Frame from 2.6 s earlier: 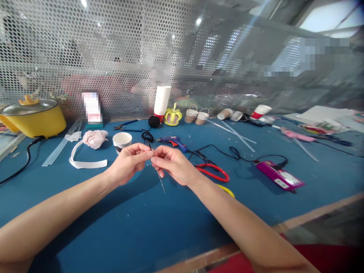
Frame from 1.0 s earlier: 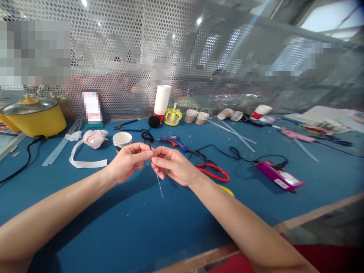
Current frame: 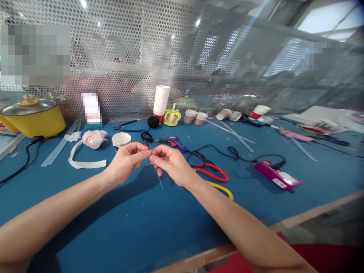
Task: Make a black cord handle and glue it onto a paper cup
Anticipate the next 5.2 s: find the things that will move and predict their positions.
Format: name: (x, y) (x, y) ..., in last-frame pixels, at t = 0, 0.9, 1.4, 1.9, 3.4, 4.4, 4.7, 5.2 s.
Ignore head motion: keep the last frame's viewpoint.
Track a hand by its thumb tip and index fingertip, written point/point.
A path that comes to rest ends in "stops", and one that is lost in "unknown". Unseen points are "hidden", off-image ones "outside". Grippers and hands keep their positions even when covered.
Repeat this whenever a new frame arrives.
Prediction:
thin twisted wire with black tip: (157, 169) (155, 175) (152, 174) (155, 173) (151, 170) (151, 173) (143, 168) (140, 170)
left hand: (152, 150)/(146, 152) (152, 152)/(148, 154) (153, 153)/(149, 156) (153, 152)/(149, 154) (153, 153)/(147, 154) (155, 159)/(149, 161) stops
right hand: (149, 157)/(153, 158) (150, 160)/(151, 160) (150, 162)/(149, 161) (150, 161)/(153, 160) (147, 161)/(151, 161) (164, 139)/(157, 146) (167, 138)/(155, 142) (165, 144)/(153, 144)

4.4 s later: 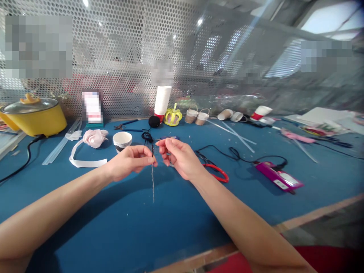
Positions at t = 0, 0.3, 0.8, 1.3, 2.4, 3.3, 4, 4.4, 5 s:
thin twisted wire with black tip: (152, 173) (144, 168) (141, 169) (137, 171) (134, 175) (145, 164) (135, 176) (136, 178) (139, 176)
left hand: (157, 159)/(150, 160) (157, 159)/(149, 162) (154, 160)/(149, 162) (153, 161)/(147, 163) (151, 167)/(147, 168) (150, 168)/(145, 171) (153, 168)/(148, 169) stops
right hand: (165, 139)/(158, 145) (168, 137)/(156, 141) (167, 143)/(154, 143) (169, 155)/(154, 150) (155, 159)/(152, 159) (148, 159)/(158, 170) (156, 153)/(152, 159) (149, 161)/(155, 166) (152, 155)/(153, 164)

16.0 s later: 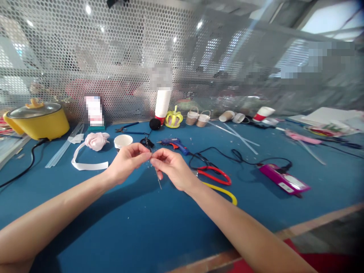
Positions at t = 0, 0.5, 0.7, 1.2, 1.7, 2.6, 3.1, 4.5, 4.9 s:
thin twisted wire with black tip: (156, 170) (158, 174) (157, 171) (156, 173) (156, 169) (157, 170) (151, 177) (150, 177) (152, 173)
left hand: (154, 153)/(148, 156) (154, 154)/(150, 157) (154, 154)/(151, 155) (155, 156)/(150, 159) (155, 154)/(148, 156) (156, 150)/(150, 154) (147, 156)/(142, 158) (148, 158)/(141, 160) (149, 158)/(144, 158)
right hand: (149, 160)/(153, 161) (151, 162)/(154, 163) (151, 159)/(154, 161) (152, 164)/(153, 165) (150, 161)/(155, 164) (149, 159)/(155, 159) (145, 164)/(146, 165) (142, 166)/(147, 167) (145, 162)/(148, 165)

